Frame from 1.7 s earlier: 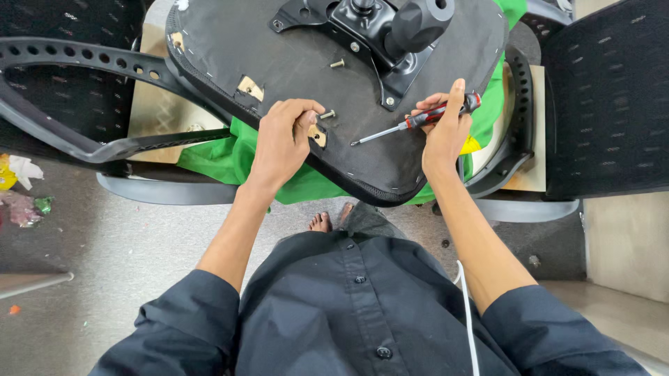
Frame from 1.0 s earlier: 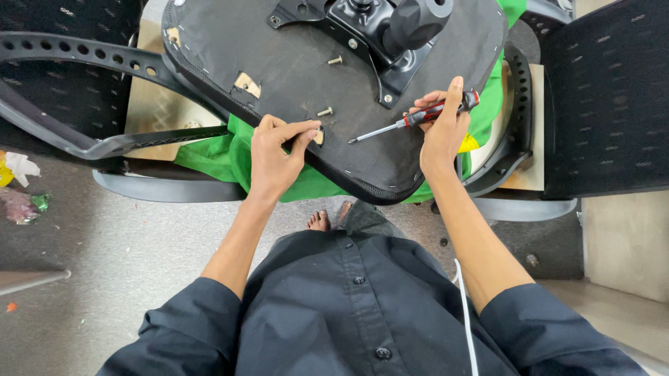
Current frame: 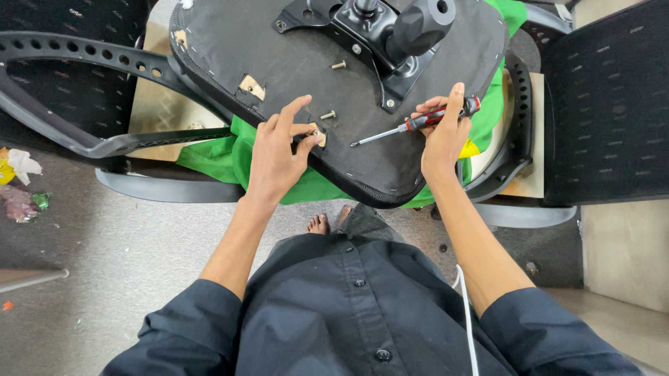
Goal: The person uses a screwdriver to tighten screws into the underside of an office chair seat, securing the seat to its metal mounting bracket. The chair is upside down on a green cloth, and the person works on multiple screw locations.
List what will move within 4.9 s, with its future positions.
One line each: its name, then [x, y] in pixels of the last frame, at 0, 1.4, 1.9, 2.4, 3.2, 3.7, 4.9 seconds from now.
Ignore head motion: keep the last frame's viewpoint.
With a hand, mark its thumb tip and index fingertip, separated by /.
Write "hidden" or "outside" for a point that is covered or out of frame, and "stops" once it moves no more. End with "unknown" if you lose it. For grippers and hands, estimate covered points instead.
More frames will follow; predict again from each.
red and black screwdriver: [420, 122] [316, 69] [312, 80] [317, 83] [334, 90] stops
left hand: [318, 138]/[309, 98] [320, 141]/[312, 131] [321, 140]/[311, 131] [319, 129]/[310, 116] [304, 119]/[312, 102] [326, 124]/[318, 112] [324, 123]/[323, 112]
right hand: [464, 88]/[430, 106] [299, 85]/[313, 35] [295, 100]/[303, 50] [285, 108]/[334, 74] [308, 120]/[322, 92] [305, 115]/[304, 73] [318, 114]/[318, 85]

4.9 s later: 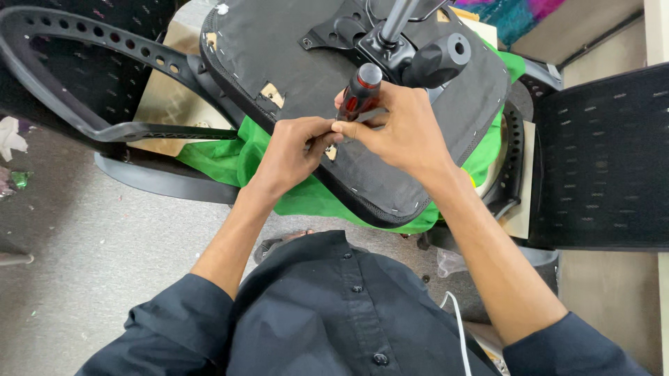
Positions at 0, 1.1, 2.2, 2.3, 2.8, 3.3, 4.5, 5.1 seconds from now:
left hand: [340, 136]/[340, 126] [341, 133]/[335, 114] [341, 138]/[341, 128] [339, 136]/[345, 125] [341, 139]/[342, 124] [344, 136]/[344, 127] [341, 133]/[342, 125] [341, 130]/[343, 122]
right hand: [341, 126]/[344, 100] [335, 121]/[352, 97] [340, 126]/[361, 92] [338, 127]/[354, 99] [339, 122]/[357, 99] [347, 124]/[350, 90] [348, 129]/[350, 94] [347, 132]/[346, 99]

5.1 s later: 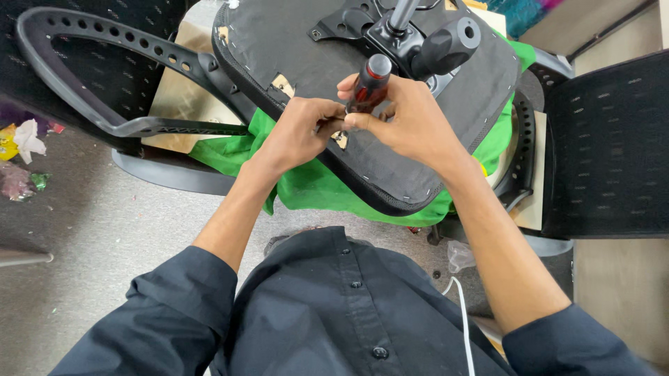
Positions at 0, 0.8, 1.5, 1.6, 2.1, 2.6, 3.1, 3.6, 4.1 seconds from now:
left hand: [347, 124]/[349, 116] [347, 126]/[348, 102] [344, 120]/[349, 91] [342, 119]/[346, 95] [346, 114]/[350, 92] [348, 117]/[355, 90] [347, 116]/[352, 93] stops
right hand: [351, 124]/[351, 91] [341, 117]/[363, 91] [342, 118]/[362, 90] [340, 119]/[361, 89] [334, 115]/[360, 81] [337, 112]/[362, 90] [338, 105]/[355, 75] [349, 111]/[355, 77] [348, 107]/[352, 67]

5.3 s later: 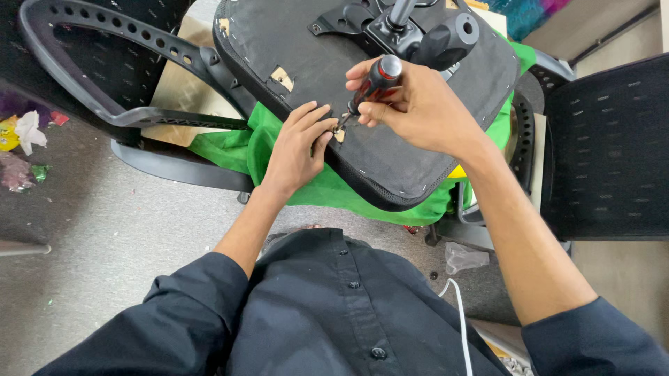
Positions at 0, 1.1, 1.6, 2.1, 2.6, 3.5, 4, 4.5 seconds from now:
right hand: [367, 108]/[357, 81] [357, 105]/[363, 76] [353, 89]/[371, 80] [371, 98]/[363, 80] [366, 111]/[364, 98] [359, 111]/[362, 96] [353, 105]/[361, 82] [371, 104]/[359, 86]

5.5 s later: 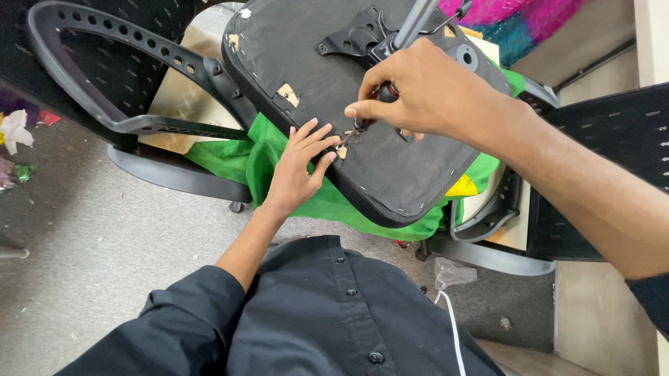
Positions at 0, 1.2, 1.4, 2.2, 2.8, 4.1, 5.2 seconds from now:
right hand: [357, 112]/[368, 107] [385, 134]/[373, 118] [375, 124]/[369, 106] [372, 118]/[374, 95] [376, 126]/[370, 104] [377, 137]/[368, 111] [369, 120]/[372, 95]

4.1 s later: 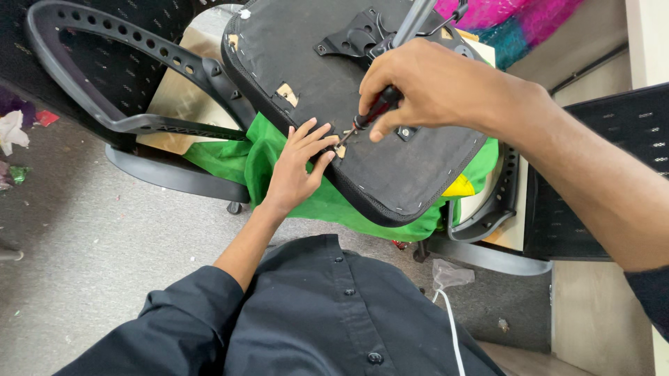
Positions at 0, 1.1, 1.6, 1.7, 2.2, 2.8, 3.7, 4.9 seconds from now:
right hand: [376, 135]/[367, 110] [368, 118]/[371, 94] [384, 140]/[375, 98] [390, 132]/[373, 100] [356, 109]/[374, 90] [379, 116]/[372, 91] [368, 123]/[371, 101] [375, 128]/[360, 99]

